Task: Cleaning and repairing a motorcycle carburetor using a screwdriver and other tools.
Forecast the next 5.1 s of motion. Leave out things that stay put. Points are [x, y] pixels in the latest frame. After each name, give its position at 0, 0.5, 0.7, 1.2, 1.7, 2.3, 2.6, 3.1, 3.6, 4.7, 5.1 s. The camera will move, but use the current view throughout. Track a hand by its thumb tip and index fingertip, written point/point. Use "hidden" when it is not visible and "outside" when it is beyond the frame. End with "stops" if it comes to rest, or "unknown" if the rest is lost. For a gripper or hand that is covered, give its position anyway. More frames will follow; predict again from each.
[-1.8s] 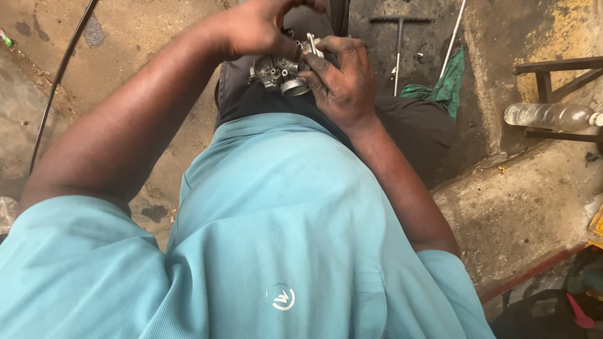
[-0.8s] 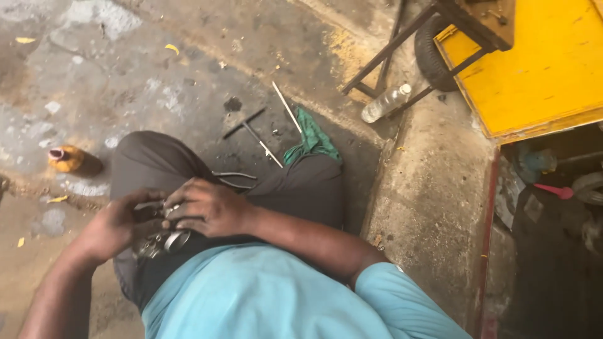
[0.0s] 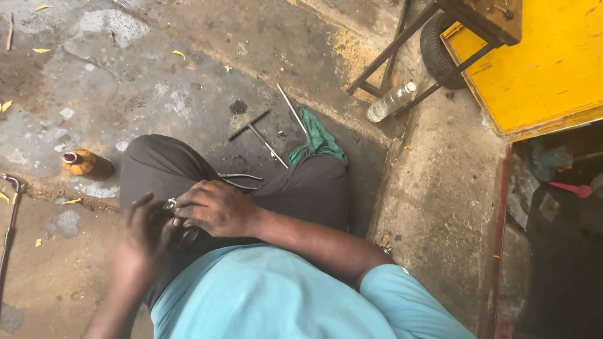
silver metal carburetor: [175, 224] [173, 221] [171, 224] [174, 210] [171, 207] stops
left hand: [173, 222]/[158, 203] [174, 228]/[167, 211] [172, 231]/[167, 213] [177, 215]/[169, 196] [176, 211]/[166, 198] [179, 205]/[165, 193] [179, 203]/[165, 194] [179, 208]/[167, 194] [179, 207]/[164, 195] [170, 209]/[163, 201] [182, 209]/[167, 199]
right hand: [185, 229]/[178, 215] [182, 227]/[174, 214] [181, 229]/[173, 216] [184, 212]/[178, 200] [181, 208]/[176, 200] [172, 210]/[176, 195] [173, 210]/[177, 193] [177, 209]/[174, 195] stops

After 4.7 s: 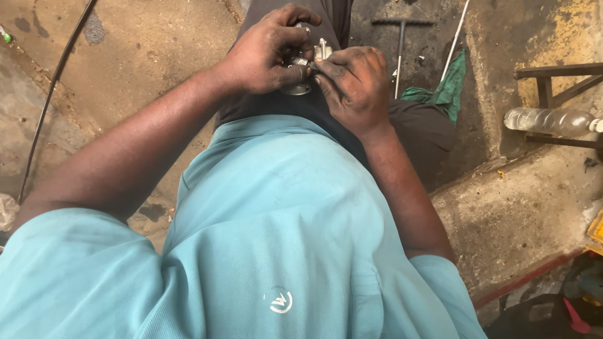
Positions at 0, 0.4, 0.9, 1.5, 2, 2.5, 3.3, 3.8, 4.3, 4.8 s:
left hand: [303, 70]/[303, 56] [310, 79]/[307, 57] [311, 80]/[310, 55] [309, 74]/[311, 57] [311, 72]/[310, 58] [310, 63]/[311, 54] [304, 78]/[307, 58] [314, 76]/[306, 61] stops

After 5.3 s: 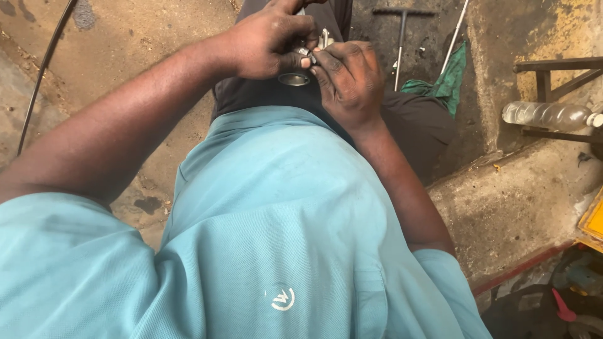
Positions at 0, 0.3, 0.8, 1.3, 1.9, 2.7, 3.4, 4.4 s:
silver metal carburetor: [301, 55] [299, 55] [300, 56] [302, 56] [300, 55] [310, 52] [313, 56] [309, 58]

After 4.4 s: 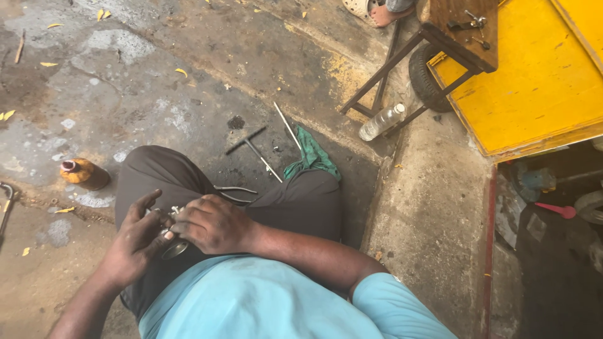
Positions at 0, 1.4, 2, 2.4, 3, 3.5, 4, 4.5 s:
silver metal carburetor: [170, 232] [160, 227] [162, 226] [164, 216] [148, 206] [139, 201] [139, 202] [156, 185]
long metal pliers: [236, 193] [236, 193] [236, 193] [236, 193] [236, 193] [216, 176] [208, 164] [138, 269]
left hand: [174, 233]/[171, 222] [164, 229]/[162, 218] [163, 227]/[161, 216] [160, 222]/[158, 209] [161, 227]/[131, 202] [159, 222]/[110, 186] [158, 218]/[117, 179] [167, 199]/[137, 178]
right hand: [179, 237]/[174, 225] [167, 236]/[168, 218] [168, 230]/[166, 217] [169, 218]/[165, 206] [248, 172]/[245, 160] [239, 177]/[237, 159] [247, 173]/[243, 166] [237, 222]/[211, 207]

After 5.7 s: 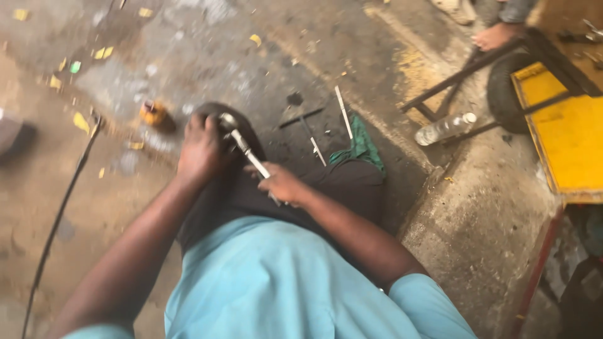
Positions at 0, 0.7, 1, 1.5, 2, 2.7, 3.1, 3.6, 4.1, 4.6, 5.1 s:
silver metal carburetor: [222, 135] [225, 134] [184, 130] [114, 128] [277, 81] [318, 63] [331, 57] [335, 6] [364, 6] [385, 38] [401, 48]
long metal pliers: [250, 155] [280, 172] [396, 197] hidden hidden hidden hidden hidden hidden hidden hidden
small silver screw: [328, 133] [328, 133] [328, 133] [328, 133] [328, 133] [328, 133] [328, 133] [346, 124] [358, 106] [524, 38] [475, 31]
left hand: [234, 149]/[215, 117] [237, 150]/[214, 116] [198, 138]/[166, 117] [103, 132]/[107, 86] [249, 50]/[254, 54] [315, 61]/[309, 61] [327, 37]/[319, 40] outside outside outside/[388, 15] [410, 64]/[380, 28]
right hand: [263, 186]/[249, 166] [295, 198]/[278, 180] [386, 213]/[385, 197] [375, 241]/[379, 241] [387, 246]/[394, 242] [437, 225]/[444, 216] [419, 147]/[424, 136] [342, 142]/[342, 138] [352, 118]/[351, 114] [470, 69]/[472, 53] [436, 61]/[440, 43]

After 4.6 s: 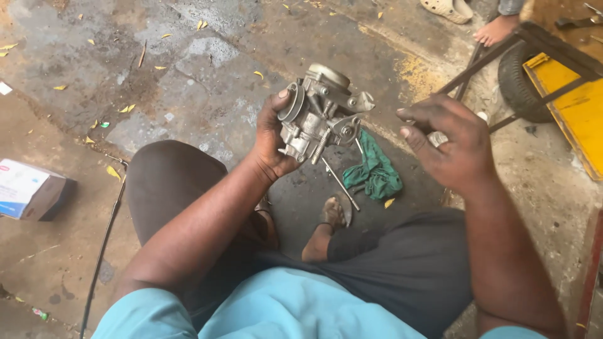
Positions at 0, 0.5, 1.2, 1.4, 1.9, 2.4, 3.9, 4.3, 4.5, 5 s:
silver metal carburetor: [320, 113] [337, 118] [330, 161] [327, 156] [320, 145] [321, 146] [318, 141] [324, 150] [314, 152] [296, 125]
small silver screw: [409, 121] [372, 116] [335, 106] [333, 102] [330, 111] [318, 119] [323, 137] hidden hidden hidden
left hand: [284, 93]/[322, 91] [343, 134]/[321, 100] [312, 133]/[338, 149] [310, 128]/[337, 143] [295, 117]/[318, 127] [296, 120]/[317, 128] [299, 124]/[309, 131] [301, 141]/[305, 135] [295, 140]/[300, 136] [281, 138]/[270, 109]
right hand: [400, 130]/[399, 115] [368, 127]/[373, 107] [353, 138]/[347, 127] [350, 138]/[353, 124] [362, 146]/[364, 138] [348, 151]/[349, 146] [341, 154]/[344, 159] [366, 140]/[364, 153] [369, 140]/[366, 146] [271, 168]/[272, 163]

